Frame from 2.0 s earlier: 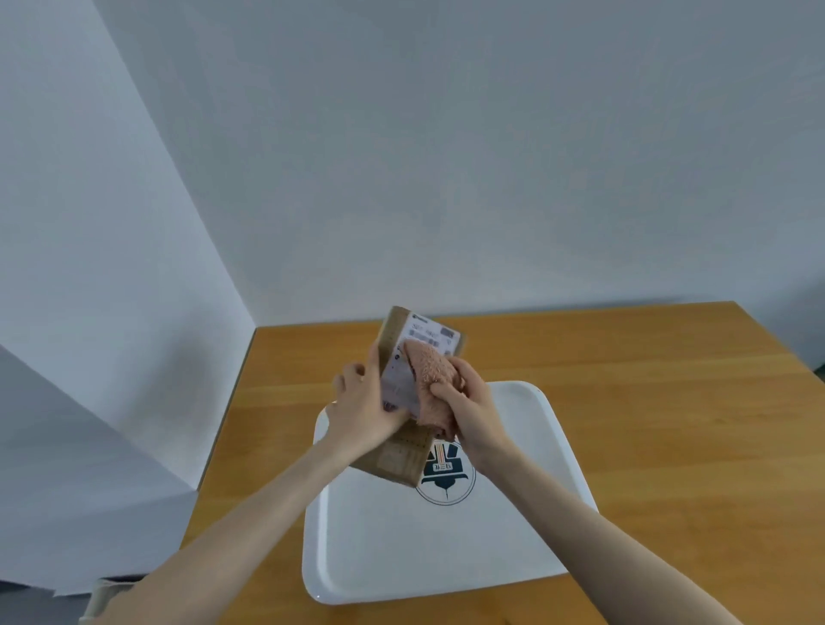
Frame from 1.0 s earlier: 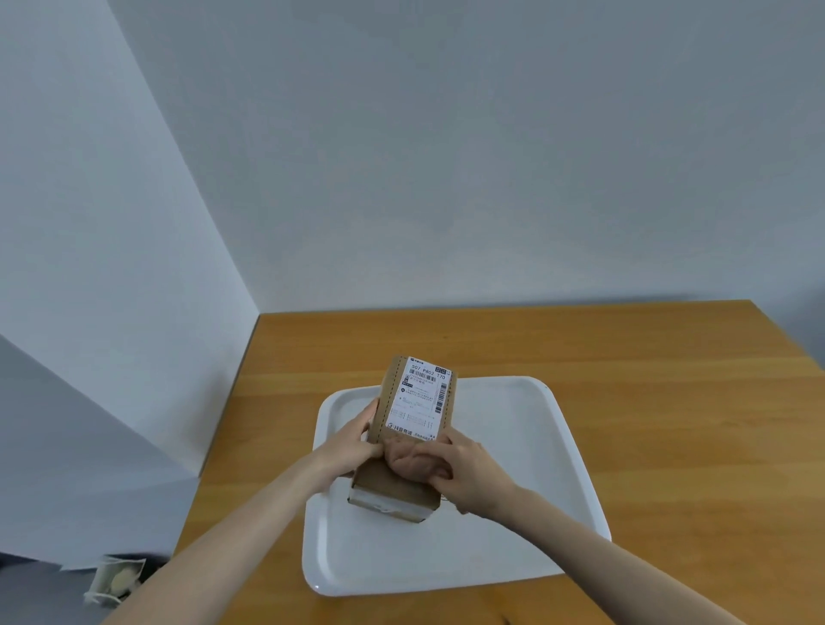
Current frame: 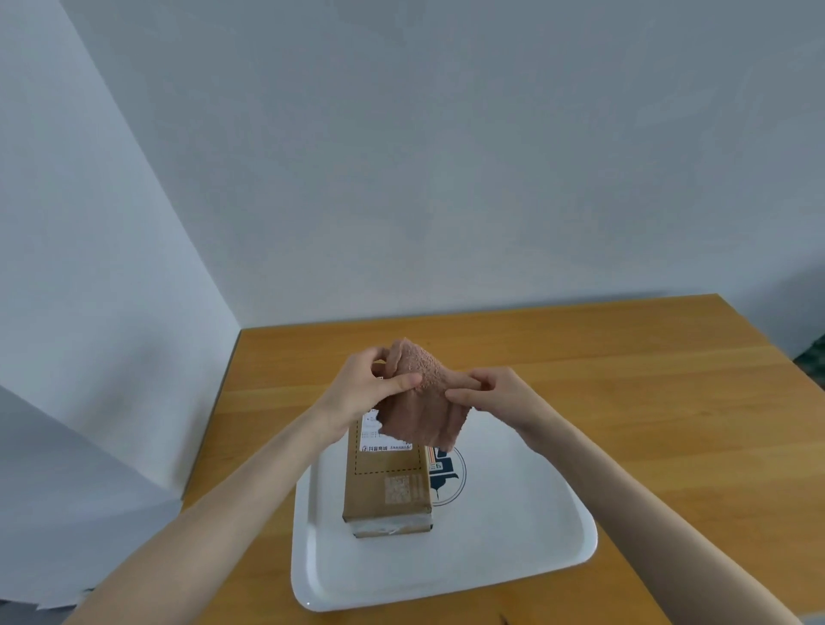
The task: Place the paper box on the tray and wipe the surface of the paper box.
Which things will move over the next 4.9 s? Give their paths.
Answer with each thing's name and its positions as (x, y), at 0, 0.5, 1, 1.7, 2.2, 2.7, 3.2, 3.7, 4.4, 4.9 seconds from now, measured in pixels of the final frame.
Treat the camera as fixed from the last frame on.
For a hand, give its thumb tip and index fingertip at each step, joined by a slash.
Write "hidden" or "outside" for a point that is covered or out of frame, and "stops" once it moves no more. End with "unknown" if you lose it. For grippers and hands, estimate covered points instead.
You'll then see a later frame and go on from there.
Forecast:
brown cardboard box with shipping label: (388, 474) (388, 474) (388, 474) (386, 452) (360, 480) (368, 477) (316, 472) stops
small pink towel: (421, 397) (501, 396) (465, 370) (477, 411) (477, 411) (477, 411) (477, 411) (477, 411) (477, 411) (448, 404)
white plastic tray with logo: (446, 496) (446, 496) (446, 496) (446, 496) (446, 496) (446, 496) (446, 496) (427, 481) (394, 481) (394, 481)
left hand: (421, 374)/(411, 359) (360, 409)/(360, 394) (335, 432)/(339, 421) (366, 418)/(368, 419) (349, 478)/(328, 446) (358, 486)/(336, 441) (295, 524)/(277, 520) (291, 532)/(280, 536) (274, 403)/(278, 409) (360, 408)/(349, 379)
right hand: (443, 394)/(443, 385) (501, 384)/(497, 381) (484, 364)/(474, 362) (415, 414)/(429, 414) (364, 468)/(381, 438) (370, 476)/(392, 435) (554, 458)/(554, 446) (557, 499)/(558, 497) (468, 448)/(435, 428) (465, 456)/(451, 433)

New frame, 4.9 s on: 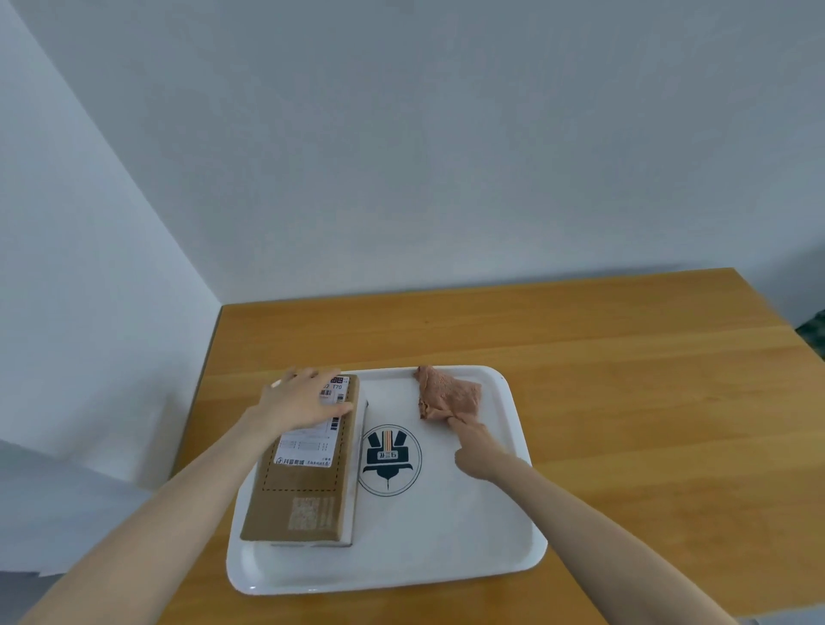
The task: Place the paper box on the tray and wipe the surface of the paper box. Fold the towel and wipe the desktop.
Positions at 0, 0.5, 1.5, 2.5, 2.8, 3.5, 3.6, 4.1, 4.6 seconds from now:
small pink towel: (447, 396) (454, 398) (738, 472) (735, 482) (680, 559) (658, 563) (662, 576) (652, 571) (651, 580)
left hand: (353, 401)/(340, 367) (391, 408)/(377, 349) (687, 405)/(669, 415) (634, 452)/(650, 409) (609, 533)/(611, 510) outside/(599, 552) outside/(607, 568) (597, 604)/(609, 551) outside/(631, 592)
right hand: (465, 449)/(450, 423) (464, 384)/(465, 377) (719, 434)/(689, 413) (725, 446)/(740, 464) (670, 540)/(646, 534) (669, 611)/(623, 556) outside/(626, 577) (670, 610)/(615, 563) outside/(626, 604)

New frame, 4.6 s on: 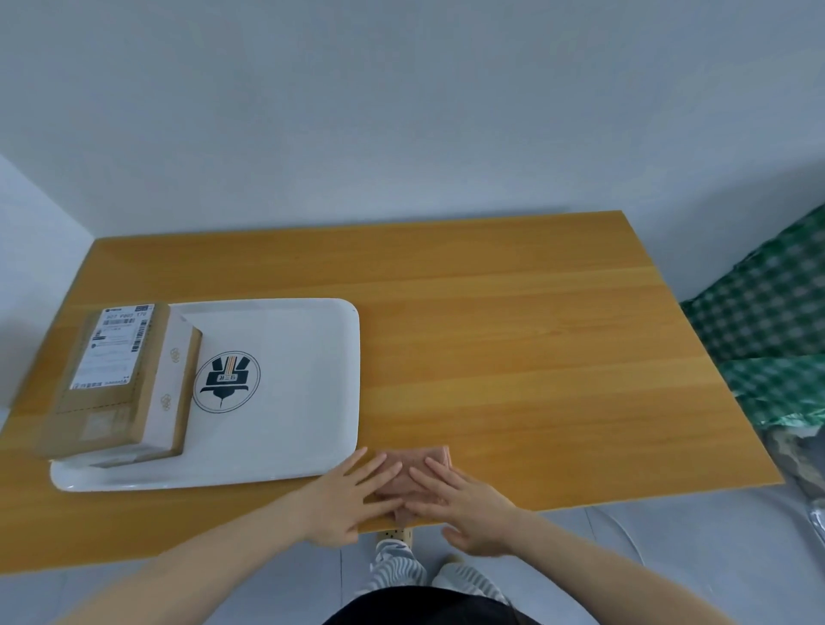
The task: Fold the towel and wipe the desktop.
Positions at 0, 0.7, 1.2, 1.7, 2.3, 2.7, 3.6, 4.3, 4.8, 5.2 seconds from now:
small pink towel: (411, 477) (400, 409) (422, 408) (528, 407) (580, 414) (602, 467) (616, 464) (625, 465) (574, 398) (577, 468)
left hand: (368, 522)/(411, 491) (369, 431)/(389, 405) (391, 438)/(420, 408) (514, 435)/(523, 406) (568, 445)/(572, 419) (583, 499)/(596, 473) (591, 484)/(607, 464) (589, 482)/(614, 469) (543, 419)/(559, 398) (542, 504)/(564, 479)
right hand: (447, 533)/(417, 503) (408, 434)/(387, 409) (436, 436)/(417, 412) (552, 433)/(525, 411) (607, 444)/(576, 418) (646, 517)/(607, 476) (665, 506)/(633, 476) (671, 515)/(633, 471) (594, 423)/(569, 400) (630, 522)/(596, 494)

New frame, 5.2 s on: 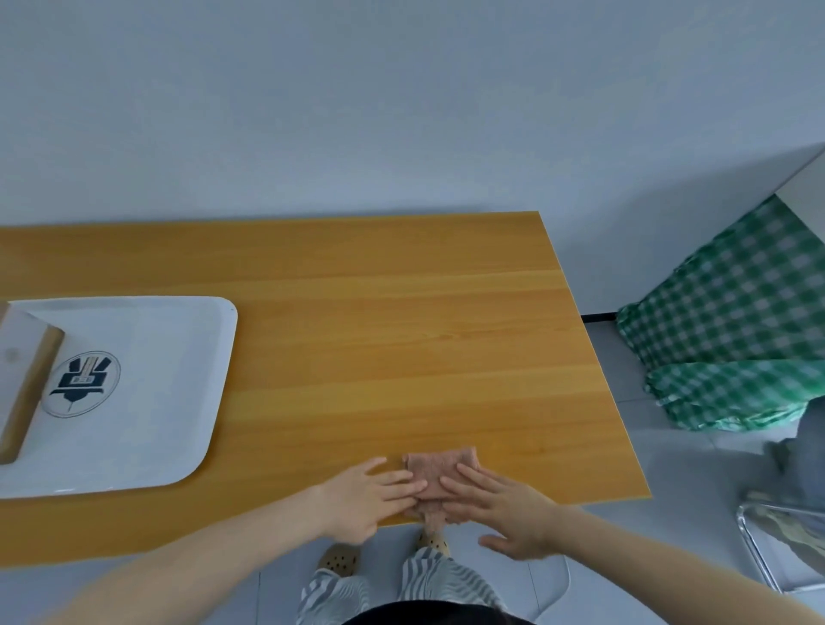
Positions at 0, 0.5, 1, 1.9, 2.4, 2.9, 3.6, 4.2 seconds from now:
small pink towel: (438, 479) (409, 407) (406, 482) (423, 424) (363, 482) (345, 405) (299, 476) (272, 453)
left hand: (388, 519)/(421, 491) (370, 434)/(394, 409) (358, 508)/(392, 485) (385, 443)/(408, 420) (310, 511)/(341, 490) (300, 422)/(328, 400) (241, 487)/(282, 471) (217, 465)/(258, 436)
right hand: (481, 537)/(461, 506) (423, 432)/(409, 411) (444, 509)/(433, 494) (437, 442)/(427, 423) (404, 535)/(386, 506) (368, 427)/(349, 405) (327, 499)/(307, 477) (288, 496)/(269, 458)

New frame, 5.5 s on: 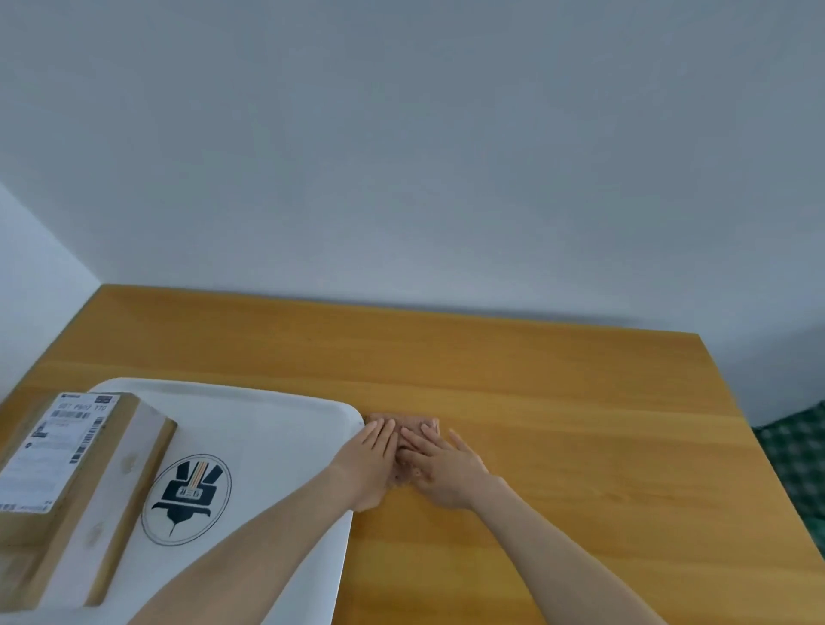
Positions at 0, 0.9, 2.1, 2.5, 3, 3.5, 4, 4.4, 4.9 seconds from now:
small pink towel: (405, 441) (407, 335) (460, 506) hidden hidden hidden (501, 373) (490, 333) (504, 334)
left hand: (394, 465)/(401, 421) (399, 351)/(401, 321) (446, 535)/(457, 492) unknown
right hand: (413, 467)/(396, 443) (413, 350)/(401, 330) (486, 561)/(457, 529) unknown

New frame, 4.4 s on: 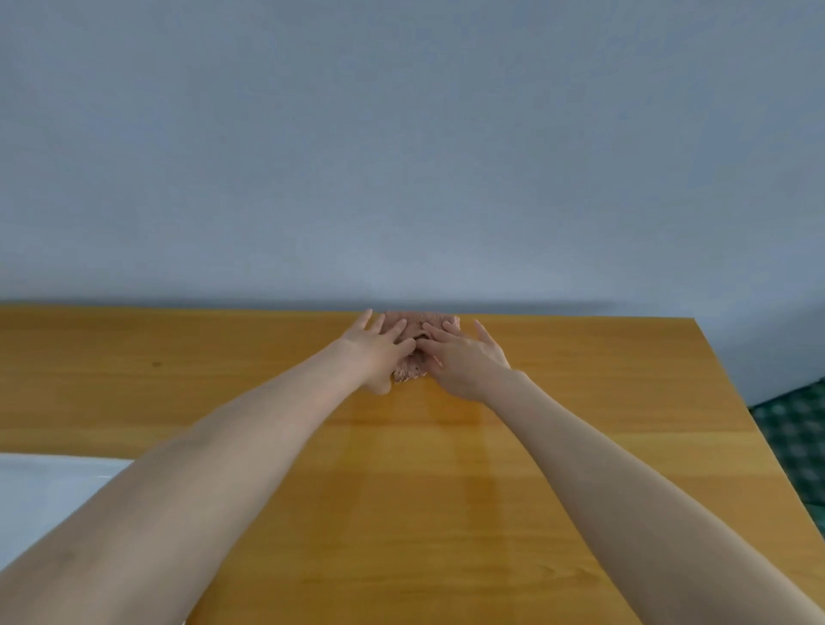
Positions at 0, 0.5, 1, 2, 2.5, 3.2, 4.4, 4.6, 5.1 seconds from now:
small pink towel: (418, 340) (437, 341) (486, 343) (506, 556) outside (589, 623) (540, 360) (542, 360) (582, 371)
left hand: (380, 368)/(412, 335) (393, 368)/(422, 333) (450, 372)/(476, 340) (451, 622)/(495, 554) outside outside/(581, 620) (524, 381)/(536, 372) (528, 381)/(545, 369) (564, 403)/(585, 377)
right hand: (423, 352)/(410, 340) (464, 350)/(433, 334) (525, 357)/(487, 339) (540, 581)/(504, 546) outside outside (572, 368)/(545, 356) (571, 372)/(548, 365) (612, 382)/(589, 373)

